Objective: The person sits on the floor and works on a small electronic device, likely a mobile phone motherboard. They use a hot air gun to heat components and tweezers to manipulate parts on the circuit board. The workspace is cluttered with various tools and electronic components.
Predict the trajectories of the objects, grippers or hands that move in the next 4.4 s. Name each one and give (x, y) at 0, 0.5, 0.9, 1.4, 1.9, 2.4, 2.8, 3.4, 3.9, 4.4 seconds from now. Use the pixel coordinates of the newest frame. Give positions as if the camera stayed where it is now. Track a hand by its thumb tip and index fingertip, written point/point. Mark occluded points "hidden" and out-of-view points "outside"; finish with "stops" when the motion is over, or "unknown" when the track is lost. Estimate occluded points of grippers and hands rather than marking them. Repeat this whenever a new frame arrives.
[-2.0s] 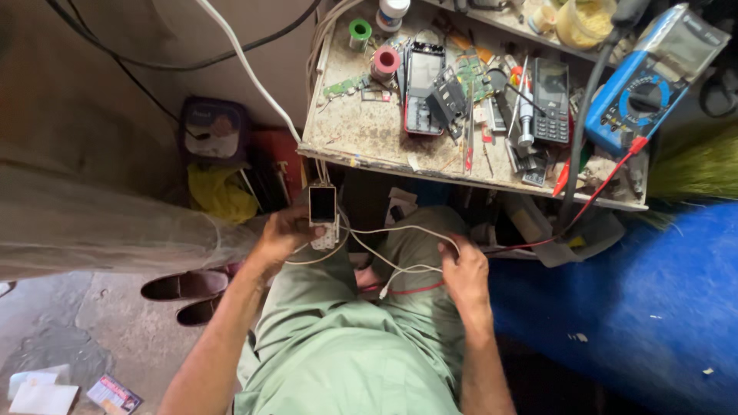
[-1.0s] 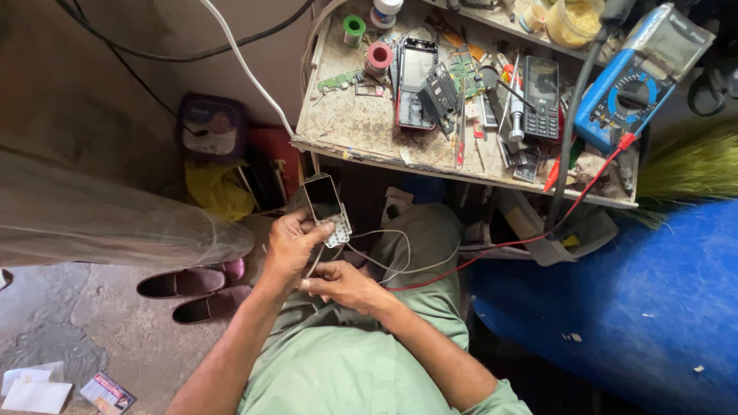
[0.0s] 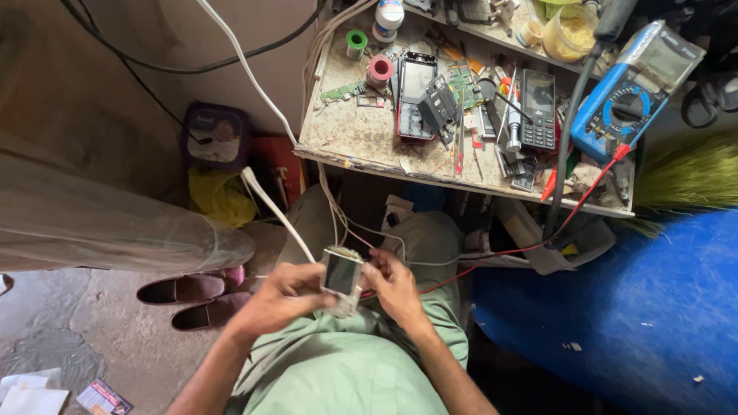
phone motherboard with screen: (341, 280) (341, 307) (317, 301) (327, 301) (328, 301) (337, 310) (340, 316) (341, 325) (341, 329) (334, 307)
white charging cable: (283, 219) (371, 256) (373, 289) (384, 308) (378, 315) (391, 307) (394, 301) (374, 294) (371, 299) (394, 250)
left hand: (330, 305)/(344, 285) (330, 323)/(328, 310) (307, 321)/(322, 300) (315, 322)/(324, 297) (317, 321)/(325, 297) (325, 329)/(335, 308) (329, 333)/(341, 314) (328, 344)/(341, 325) (328, 347)/(342, 323) (323, 325)/(333, 307)
right hand: (367, 267)/(364, 257) (378, 222)/(360, 210) (383, 231)/(369, 217) (374, 266)/(363, 264) (383, 265)/(382, 264) (370, 284)/(365, 273) (369, 287)/(368, 281) (367, 302)/(360, 291) (366, 308)/(364, 297) (397, 260)/(399, 240)

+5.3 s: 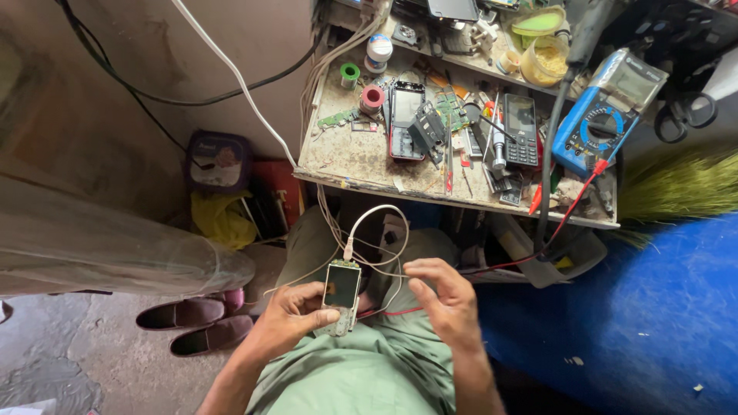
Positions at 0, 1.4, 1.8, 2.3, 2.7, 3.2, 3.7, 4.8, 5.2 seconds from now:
phone motherboard with screen: (340, 296) (345, 279) (349, 279) (350, 264) (352, 253) stops
white charging cable: (390, 206) (386, 189) (389, 191) (387, 176) (387, 166) (387, 170) (393, 169) (394, 171) (396, 174)
left hand: (337, 317)/(346, 300) (342, 299)/(348, 282) (346, 299)/(352, 285) (346, 285)/(352, 269) (348, 275)/(353, 260) (352, 275)/(357, 259) (354, 273)/(359, 258) (352, 276)/(358, 260) (350, 279)/(357, 262)
right hand: (411, 285)/(407, 274) (486, 343)/(471, 322) (486, 339)/(467, 316) (500, 333)/(475, 310) (371, 278)/(362, 265) (369, 277)/(363, 269) stops

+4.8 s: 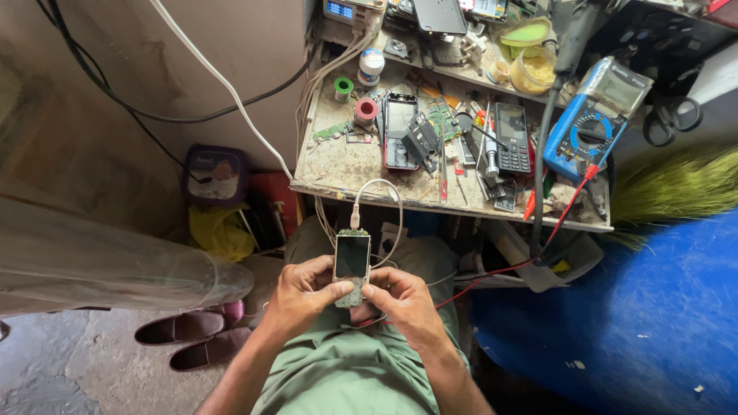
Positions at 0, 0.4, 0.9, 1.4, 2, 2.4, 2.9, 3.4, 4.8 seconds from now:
phone motherboard with screen: (351, 267) (350, 269) (366, 298) (365, 302) (365, 304) (348, 309) (358, 267) (366, 267) (319, 278)
white charging cable: (390, 183) (392, 186) (413, 218) (415, 221) (416, 223) (448, 220) (463, 246) (440, 250) (440, 250)
left hand: (349, 288)/(356, 271) (348, 291)/(354, 273) (359, 316)/(364, 304) (356, 324)/(360, 312) (358, 325)/(362, 316) (343, 328)/(355, 313) (357, 285)/(359, 277) (367, 281)/(369, 268) (310, 274)/(340, 243)
right hand: (368, 289)/(360, 283) (366, 291)/(358, 285) (377, 260)/(368, 258) (376, 266)/(368, 267) (378, 264)/(369, 265) (438, 265)/(438, 273) (443, 285)/(477, 265) (380, 286)/(378, 280) (472, 232)/(477, 222)

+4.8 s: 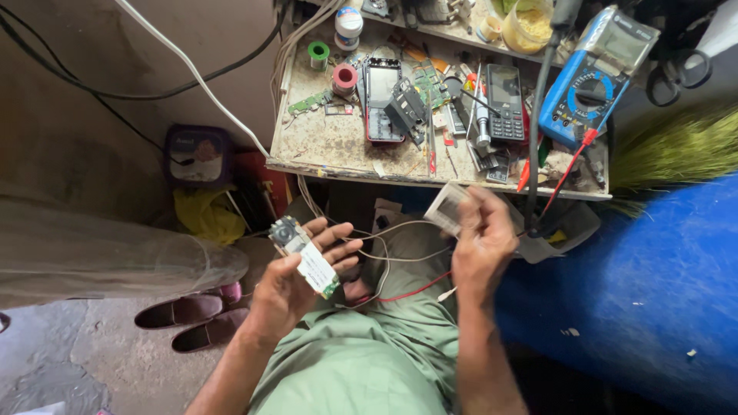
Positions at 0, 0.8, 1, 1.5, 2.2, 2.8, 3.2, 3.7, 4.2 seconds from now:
phone motherboard with screen: (304, 257) (289, 250) (288, 249) (289, 248) (299, 246) (290, 192) (278, 199) (288, 185) (321, 148)
white and black phone battery: (447, 207) (448, 174) (448, 174) (449, 162) (457, 163) stops
red phone front housing: (383, 100) (383, 100) (383, 100) (383, 100) (383, 100) (387, 97) (384, 94) (408, 87) (403, 85)
black phone back frame: (407, 111) (407, 111) (407, 111) (407, 111) (407, 111) (410, 97) (416, 96) (422, 95) (428, 94)
left hand: (294, 253)/(325, 220) (281, 260)/(304, 210) (281, 261)/(303, 210) (282, 261)/(304, 211) (296, 257)/(308, 203) (266, 190)/(271, 177) (256, 198)/(258, 183) (267, 186)/(257, 160) (311, 150)/(298, 120)
right hand: (463, 202)/(468, 192) (449, 193)/(448, 164) (444, 194)/(449, 164) (446, 180)/(451, 167) (346, 266)/(338, 243) (377, 160)/(375, 133) (373, 137)/(388, 106) (406, 125)/(419, 95) (419, 129)/(429, 107)

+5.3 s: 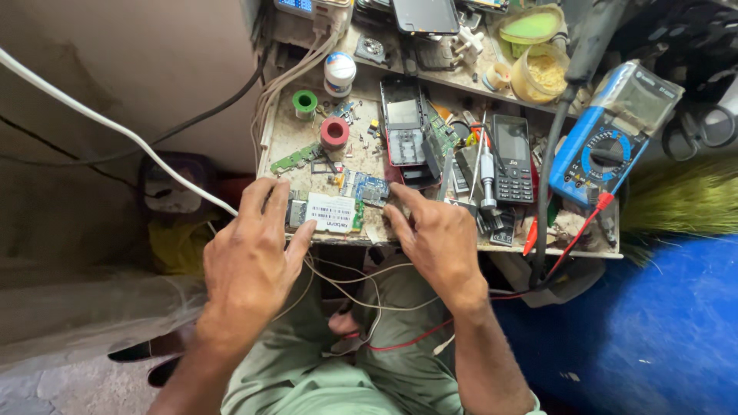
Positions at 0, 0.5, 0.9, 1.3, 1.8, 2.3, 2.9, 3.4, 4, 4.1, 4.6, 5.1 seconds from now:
metal tweezers: (445, 179) (445, 179) (445, 179) (445, 179) (447, 182) (444, 188) (446, 187) (450, 185) (451, 185) (454, 185) (469, 171) (375, 245)
left hand: (312, 226)/(285, 183) (312, 227)/(289, 189) (311, 227)/(289, 189) (309, 228)/(288, 190) (314, 228)/(287, 188) (295, 235)/(282, 211) (310, 347)/(314, 324) (302, 335)/(306, 318) (301, 331)/(304, 316) (300, 331)/(304, 314) (302, 332)/(302, 318) (358, 294)/(352, 255)
right hand: (389, 208)/(396, 184) (380, 208)/(396, 183) (371, 209)/(399, 193) (373, 216)/(396, 199) (402, 214)/(409, 205) (413, 236)/(420, 224) (430, 225)/(449, 231) (431, 215)/(448, 223) (438, 199)/(457, 206) (441, 195)/(461, 198) (460, 185)/(468, 195) (383, 253)/(386, 243)

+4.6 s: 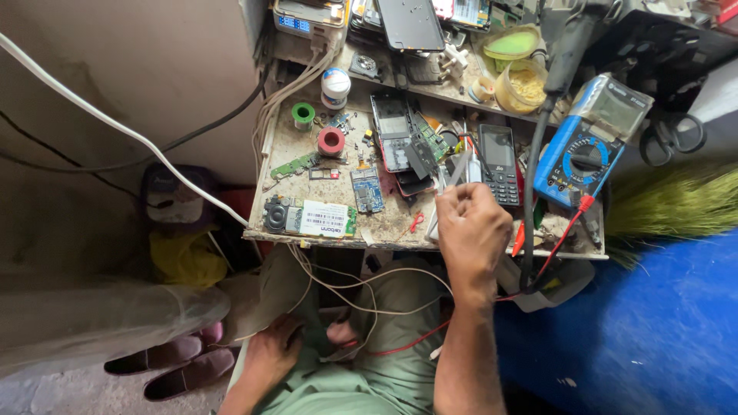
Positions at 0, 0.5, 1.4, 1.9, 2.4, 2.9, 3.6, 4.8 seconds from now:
metal tweezers: (457, 175) (368, 242) (333, 196) (336, 189) (334, 185) (331, 185) (301, 200) (401, 322)
blue digital multimeter: (592, 142) (592, 142) (592, 142) (592, 142) (592, 142) (592, 142) (592, 142) (455, 368)
red multimeter lead: (548, 261) (548, 261) (548, 261) (548, 261) (548, 261) (548, 261) (548, 261) outside
left hand: (299, 336)/(300, 323) (352, 288)/(347, 250) (357, 203)/(353, 185) (357, 198)/(350, 181) (353, 195)/(346, 179) (353, 198)/(348, 180) (335, 209)/(330, 200) (417, 339)/(416, 324)
right hand: (448, 188)/(456, 197) (375, 247)/(378, 239) (439, 253)/(440, 244) (502, 246)/(506, 239) (517, 239)/(521, 232) (727, 102)/(737, 106) (659, 65)/(679, 73) (478, 334)/(487, 324)

